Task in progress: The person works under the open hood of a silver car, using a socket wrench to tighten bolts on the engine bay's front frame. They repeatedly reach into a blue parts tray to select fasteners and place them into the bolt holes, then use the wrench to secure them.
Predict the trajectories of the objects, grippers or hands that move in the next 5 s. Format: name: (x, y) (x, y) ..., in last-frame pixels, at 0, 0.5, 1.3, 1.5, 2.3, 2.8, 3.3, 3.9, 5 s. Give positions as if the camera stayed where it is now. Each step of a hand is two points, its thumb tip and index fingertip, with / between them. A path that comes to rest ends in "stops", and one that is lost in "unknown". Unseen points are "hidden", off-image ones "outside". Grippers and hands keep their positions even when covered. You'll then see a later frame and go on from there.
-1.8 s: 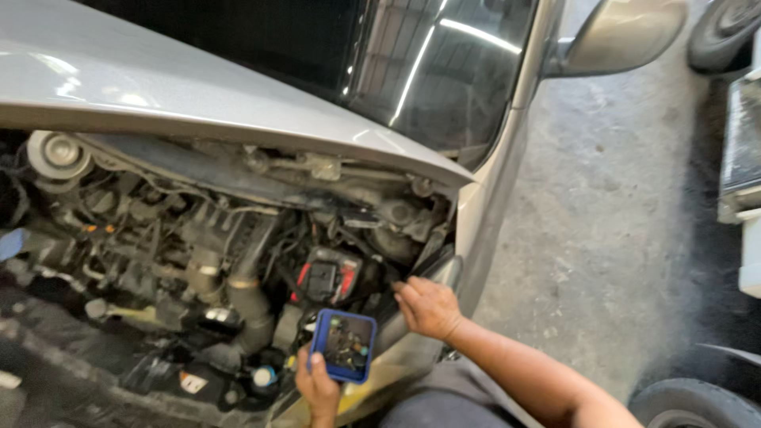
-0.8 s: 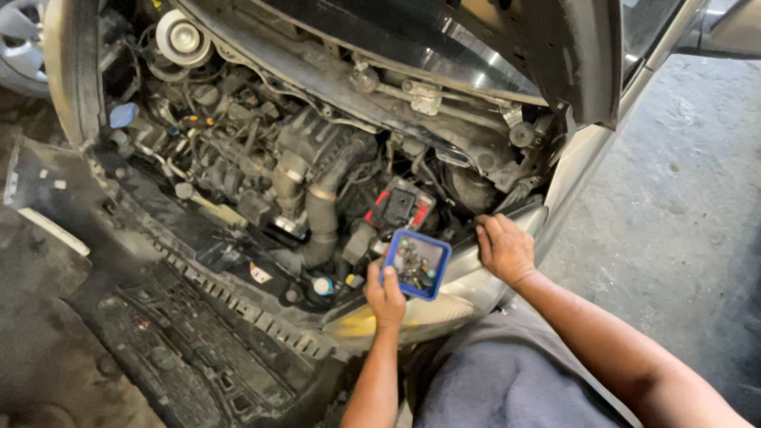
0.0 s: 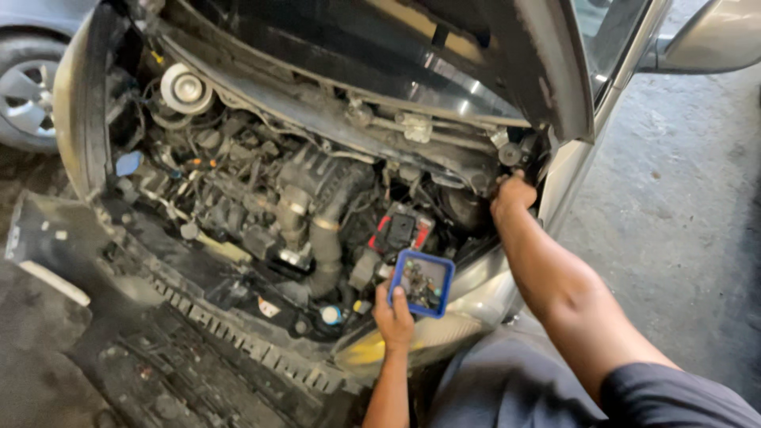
blue parts tray: (421, 284) (419, 278) (419, 277) (419, 275) (417, 277) (422, 276) (421, 278) (389, 279) (328, 155)
left hand: (397, 289)/(395, 276) (396, 282)/(396, 274) (396, 282)/(399, 276) (395, 281)/(397, 272) (396, 281)/(395, 275) (399, 280)/(398, 274) (398, 287)/(395, 275) (383, 299)/(375, 292) (321, 169)/(311, 173)
right hand: (518, 168)/(512, 170) (529, 151)/(512, 155) (524, 149)/(509, 150) (523, 145)/(510, 143) (520, 140)/(510, 141) (524, 144)/(515, 143) (533, 146)/(518, 148) (538, 138)/(512, 152) (521, 141)/(501, 151)

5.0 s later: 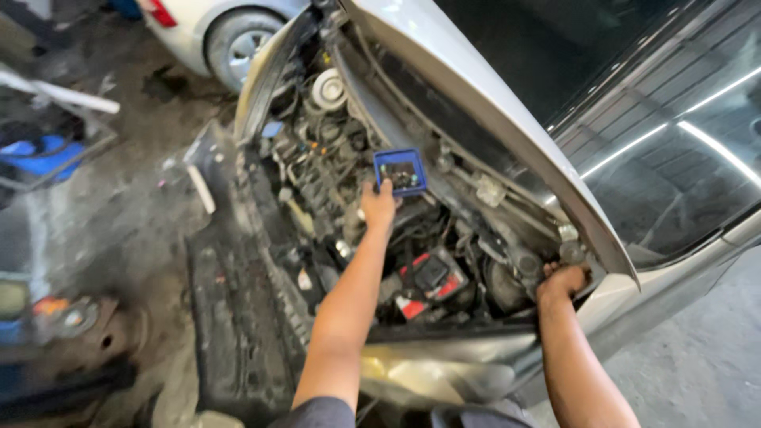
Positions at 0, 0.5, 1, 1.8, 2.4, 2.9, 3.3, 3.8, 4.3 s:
blue parts tray: (401, 172) (412, 145) (399, 138) stops
left hand: (388, 180)/(382, 180) (402, 144)/(384, 147) (501, 196)/(500, 205) (532, 222)/(531, 232) (531, 224)/(534, 232) (523, 223)/(525, 229) (522, 227)/(525, 234) (523, 224)/(526, 230) (482, 204)/(485, 217)
right hand: (595, 256)/(568, 254) (596, 276)/(569, 273) (591, 268)/(576, 265) (581, 279)/(573, 276) (576, 283)/(570, 281) (568, 268)/(555, 265) (568, 274)/(557, 270) (573, 274)/(558, 274) (577, 270)/(559, 265)

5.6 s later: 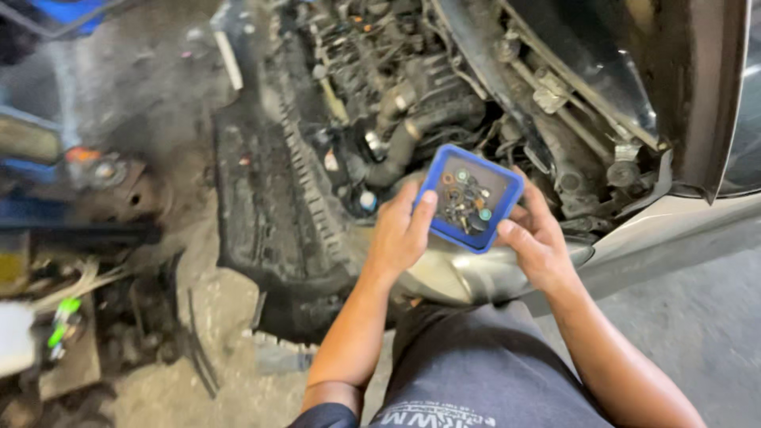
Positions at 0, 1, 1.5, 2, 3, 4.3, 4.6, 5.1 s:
blue parts tray: (468, 199) (480, 277) (471, 280) (459, 282) (500, 284) (542, 358) (562, 369) (564, 374)
bolt with washer: hidden hidden hidden hidden hidden (513, 403) (528, 406) (527, 398)
left hand: (433, 196)/(433, 187) (469, 334)/(459, 318) (464, 317)/(458, 301) (461, 316)/(455, 307) (468, 324)/(458, 319) (523, 418)/(513, 397) (536, 422)/(530, 399) (530, 411)/(529, 393)
right hand: (505, 226)/(512, 175) (526, 317)/(530, 256) (510, 303)/(516, 260) (495, 301)/(497, 259) (536, 312)/(547, 263) (568, 373)/(588, 321) (606, 408)/(618, 337) (606, 398)/(624, 338)

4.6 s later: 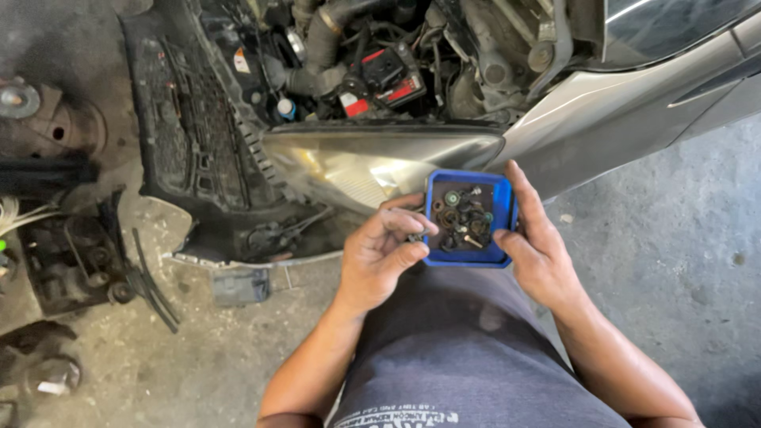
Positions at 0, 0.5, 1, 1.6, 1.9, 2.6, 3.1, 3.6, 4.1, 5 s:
blue parts tray: (468, 219) (467, 218) (441, 200) (429, 188) (429, 186) (442, 201) (445, 215) (434, 201) (412, 180) (394, 177)
bolt with washer: (415, 238) (410, 226) (341, 164) hidden hidden hidden hidden hidden hidden hidden
silver bolt: hidden hidden hidden hidden hidden hidden hidden hidden (399, 147) (361, 149)
left hand: (423, 251)/(417, 230) (413, 238)/(411, 220) (363, 174)/(371, 158) (387, 174)/(381, 171) (405, 198)/(400, 175) (408, 244)/(406, 227) (422, 236)/(421, 215) (417, 189)/(426, 177) (394, 155)/(394, 149) (354, 151)/(355, 140)
right hand: (500, 238)/(512, 166) (498, 226)/(514, 160) (475, 219)/(492, 149) (457, 207)/(479, 135) (462, 206)/(478, 137) (479, 210)/(475, 142) (481, 221)/(474, 153) (461, 212)/(461, 146) (438, 191)/(442, 124) (423, 182)/(416, 116)

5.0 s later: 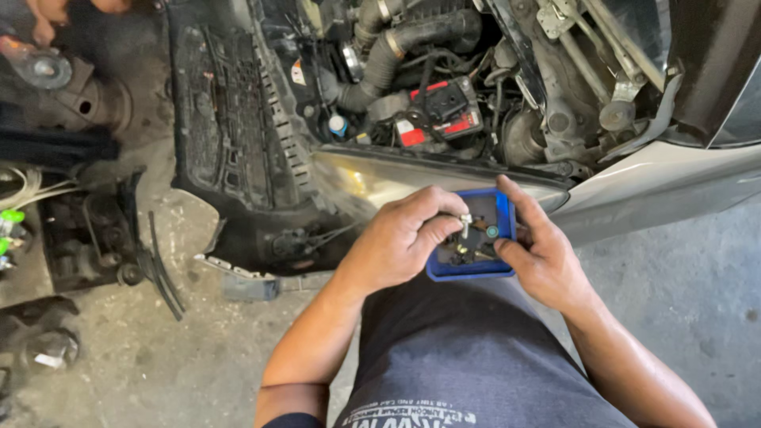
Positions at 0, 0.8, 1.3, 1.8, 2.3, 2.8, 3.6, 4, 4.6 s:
blue parts tray: (471, 235) (474, 226) (463, 193) (473, 168) (481, 113) (468, 92) (470, 90) (474, 94) (472, 85)
silver bolt: (465, 224) hidden hidden hidden outside hidden hidden hidden hidden
left hand: (457, 224)/(459, 213) (399, 151)/(432, 150) (408, 126)/(421, 107) (445, 53)/(451, 52) outside outside outside outside outside
right hand: (500, 246)/(503, 181) (504, 238)/(509, 175) (491, 210)/(503, 150) (492, 186)/(526, 142) (500, 131)/(531, 81) (486, 108)/(514, 64) (485, 107)/(514, 64) (491, 110)/(524, 69) (489, 102)/(519, 60)

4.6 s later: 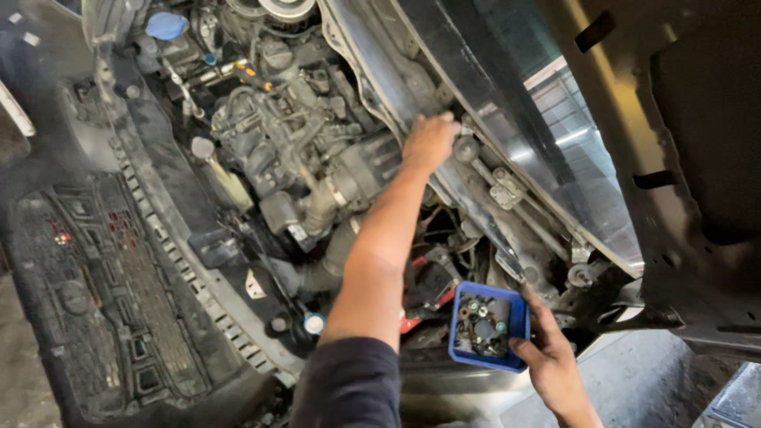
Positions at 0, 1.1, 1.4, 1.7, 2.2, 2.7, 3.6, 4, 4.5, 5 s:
blue parts tray: (490, 326) (411, 84) (400, 77) (409, 87) stops
left hand: (449, 136)/(452, 137) (450, 127)/(443, 103) (446, 134)/(438, 116) (450, 145)/(444, 123) (447, 131)/(447, 129) stops
right hand: (515, 346)/(526, 292) (435, 105)/(440, 77) (400, 86)/(395, 94) (457, 122)/(458, 124) (466, 153)/(462, 158) (459, 151)/(453, 150) (456, 153)/(452, 151) stops

